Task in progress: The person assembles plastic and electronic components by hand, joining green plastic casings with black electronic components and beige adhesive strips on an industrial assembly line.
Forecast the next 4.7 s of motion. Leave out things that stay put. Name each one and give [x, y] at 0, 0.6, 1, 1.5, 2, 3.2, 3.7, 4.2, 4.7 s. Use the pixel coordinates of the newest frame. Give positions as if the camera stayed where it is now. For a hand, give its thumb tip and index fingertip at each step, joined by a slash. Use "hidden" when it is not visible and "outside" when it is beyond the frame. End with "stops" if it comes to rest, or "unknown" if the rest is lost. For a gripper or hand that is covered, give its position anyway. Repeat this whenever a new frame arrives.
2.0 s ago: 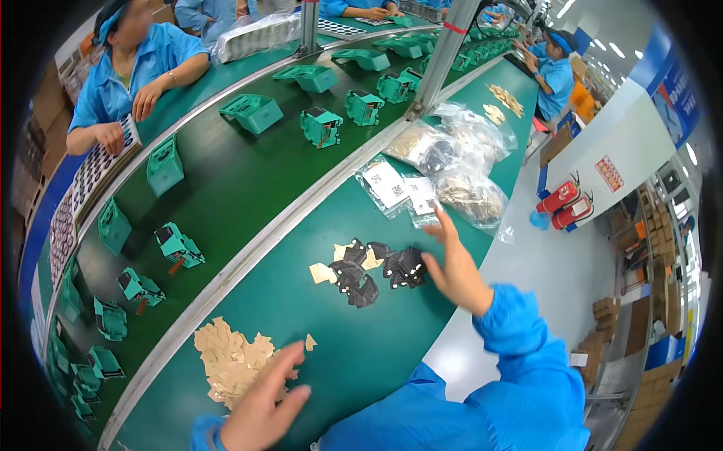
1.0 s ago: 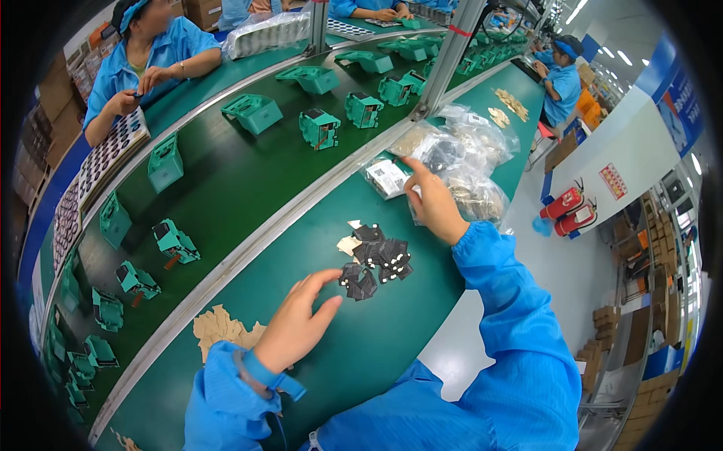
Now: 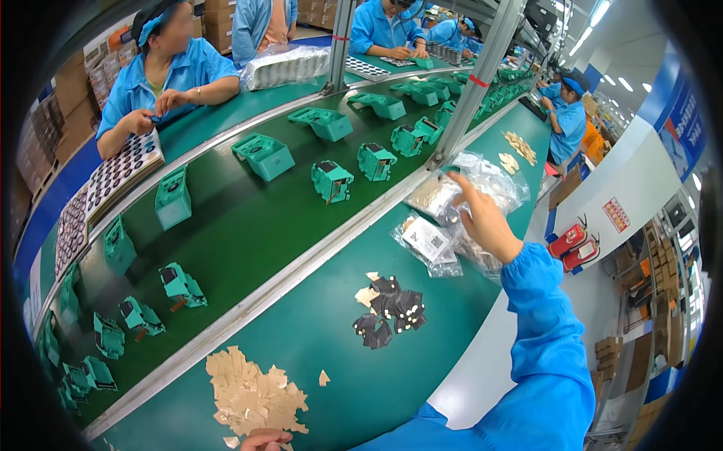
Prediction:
green plastic casing: hidden [429, 131] [426, 91] [324, 415] [318, 425] [326, 415] [317, 409] stops
black flexible adhesive component: hidden hidden [424, 72] [271, 357] [308, 401] [307, 397] [312, 398] stops
left hand: [277, 444]/[281, 437] [260, 411]/[261, 405] [275, 407]/[276, 401] [364, 420]/[336, 393] [331, 431]/[315, 403] [334, 410]/[322, 392] [339, 414]/[318, 399] [347, 431]/[307, 408] [354, 436]/[309, 417]
right hand: [467, 210]/[451, 174] [436, 118]/[432, 108] [430, 102]/[429, 75] [353, 420]/[294, 346] [327, 403]/[327, 385] [329, 402]/[328, 389] [330, 403]/[327, 387] [332, 416]/[330, 399] [330, 417]/[331, 403]

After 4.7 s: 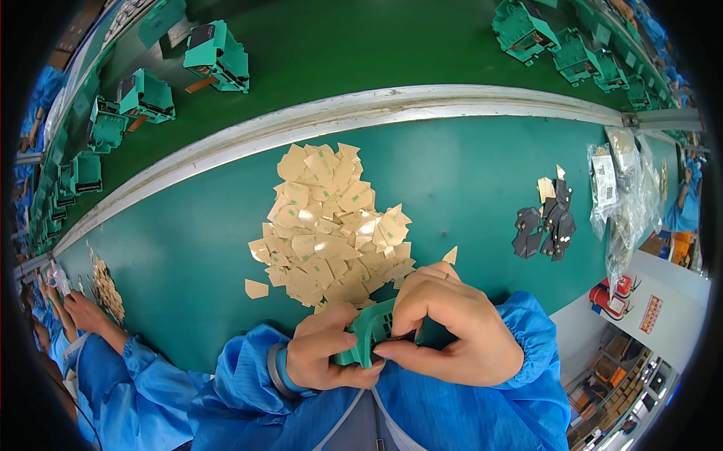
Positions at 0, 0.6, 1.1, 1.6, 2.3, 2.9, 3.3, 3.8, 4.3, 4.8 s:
green plastic casing: [378, 333] [374, 330] [368, 337] [361, 319] outside outside stops
black flexible adhesive component: [398, 338] [393, 333] [387, 345] [349, 333] outside stops
black flexible adhesive component: hidden hidden hidden hidden [557, 189] [537, 218] [414, 298] [405, 282] [410, 280] [418, 274]
beige backing paper piece: hidden hidden hidden hidden hidden hidden [412, 288] [405, 269] [407, 267] [415, 262]
left hand: [386, 369]/[357, 334] [379, 360]/[361, 343] [363, 369]/[355, 341] [342, 365]/[341, 314] [333, 29]/outside [411, 326]/[439, 278] [400, 309]/[409, 283] [393, 298]/[400, 289] [399, 296]/[403, 287] [400, 291]/[409, 285]
right hand: [387, 348]/[409, 337] [386, 347]/[405, 333] [385, 352]/[396, 339] [506, 253]/[532, 204] [561, 202]/[568, 185] [556, 231]/[554, 218] [435, 304]/[430, 289] [418, 303]/[421, 281] [422, 302]/[422, 280] [431, 290]/[434, 277]

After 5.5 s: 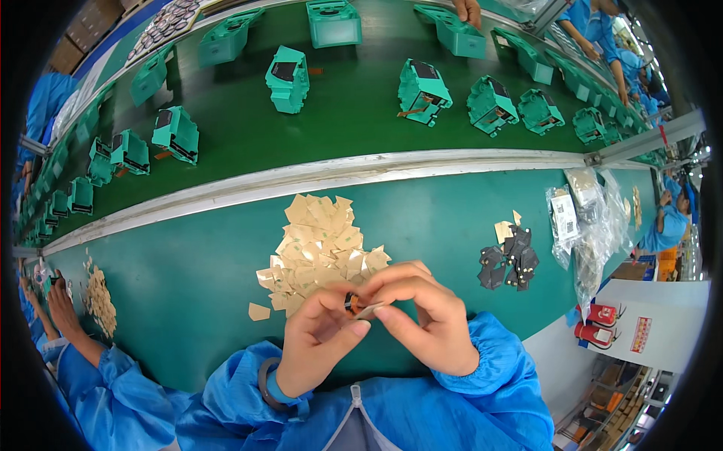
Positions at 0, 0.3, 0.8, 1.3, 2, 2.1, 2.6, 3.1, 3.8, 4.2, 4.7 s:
green plastic casing: hidden hidden hidden hidden hidden hidden hidden hidden [614, 97] [472, 357] [431, 321]
black flexible adhesive component: [360, 306] [377, 311] [379, 307] [387, 303] [382, 292] [379, 295] [382, 320] [632, 110] [622, 81] [454, 297] [463, 303]
beige backing paper piece: [371, 310] [382, 307] [379, 306] [385, 302] [417, 334] [417, 334] [417, 334] [417, 334] [417, 334] hidden hidden
left hand: [360, 320]/[351, 296] [365, 322]/[369, 308] [373, 319]/[374, 307] [379, 315]/[380, 305] [363, 303]/[375, 266] [363, 302]/[377, 264] [359, 313]/[387, 277] [365, 306]/[398, 281] [396, 273]/[415, 251] [454, 378]/[482, 311] [434, 322]/[433, 282]
right hand: [379, 314]/[372, 299] [391, 305]/[385, 293] [388, 316]/[391, 302] [395, 313]/[395, 299] [414, 288]/[411, 268] [413, 284]/[412, 258] [404, 317]/[406, 310] [599, 136]/[630, 110] [614, 111]/[627, 87] [496, 358]/[478, 282] [454, 313]/[480, 298]

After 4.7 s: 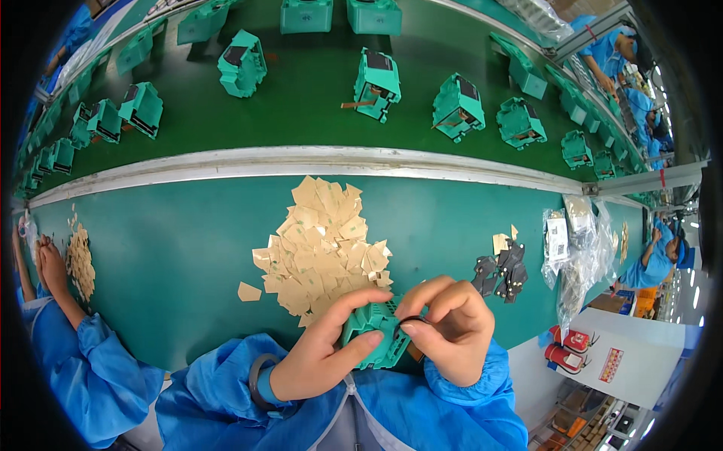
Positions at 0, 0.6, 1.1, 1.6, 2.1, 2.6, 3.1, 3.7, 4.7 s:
green plastic casing: [376, 335] [382, 334] [382, 331] [388, 327] [387, 320] [391, 333] [389, 331] [405, 333] [391, 293]
black flexible adhesive component: [411, 322] [408, 314] [400, 315] [412, 308] [409, 343] [405, 334] [402, 330] [398, 345] hidden
left hand: [379, 337]/[385, 293] [387, 336]/[387, 300] [390, 331]/[390, 302] [397, 331]/[393, 300] [383, 359]/[371, 316] [386, 369]/[376, 333] [389, 359]/[376, 347] [389, 377]/[372, 354] [349, 276]/[375, 256]
right hand: [401, 332]/[431, 321] [394, 320]/[427, 313] [393, 320]/[426, 318] [401, 315]/[429, 306] [391, 338]/[427, 338] [397, 348]/[424, 331] [390, 347]/[412, 323] [413, 331]/[433, 261] [394, 338]/[408, 276]

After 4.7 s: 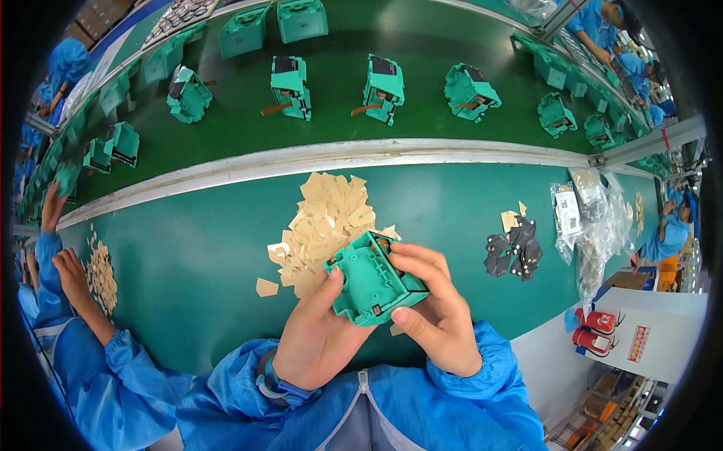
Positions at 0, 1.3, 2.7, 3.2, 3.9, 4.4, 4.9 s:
green plastic casing: [375, 278] [213, 110] stops
black flexible adhesive component: hidden hidden [509, 227] [422, 273] [396, 286] [399, 288] [390, 269]
beige backing paper piece: hidden hidden [509, 227] [422, 271] [396, 282] [399, 282] [410, 264]
left hand: [337, 267]/[366, 247] [217, 123]/[198, 102] [339, 310]/[345, 302] [396, 313]/[399, 280] [381, 305]/[387, 298] [389, 305]/[394, 293] [374, 284]/[373, 273]
right hand: [385, 324]/[395, 262] outside [522, 222]/[518, 218] [432, 274]/[433, 262] [411, 306]/[412, 286] [414, 301]/[410, 288] [425, 275]/[423, 265]

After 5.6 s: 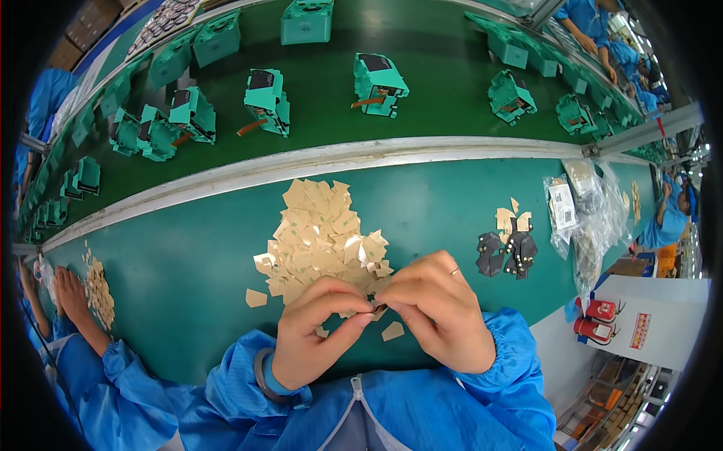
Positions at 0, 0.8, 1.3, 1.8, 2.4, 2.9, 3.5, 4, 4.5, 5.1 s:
green plastic casing: hidden hidden hidden [581, 124] [477, 231] [411, 324] [406, 316] [408, 312] [407, 312] [414, 310]
black flexible adhesive component: [377, 308] [368, 313] [384, 326] [427, 246] [472, 138] [448, 285] [427, 285] [418, 290] [421, 293] [430, 291]
left hand: [368, 321]/[371, 308] [362, 321]/[361, 303] [368, 320]/[361, 268] [351, 295]/[360, 285] [375, 329]/[366, 273] [377, 331]/[374, 293] [406, 313]/[407, 282] [410, 307]/[408, 279] [413, 306]/[412, 282] [420, 304]/[418, 279]
right hand: [394, 306]/[383, 298] [432, 260]/[427, 254] [401, 323]/[405, 317] [581, 140]/[594, 113] [483, 259]/[504, 152] [456, 291]/[465, 274] [420, 298]/[445, 280] [423, 297]/[447, 287] [423, 297]/[445, 292] [431, 297]/[457, 293]

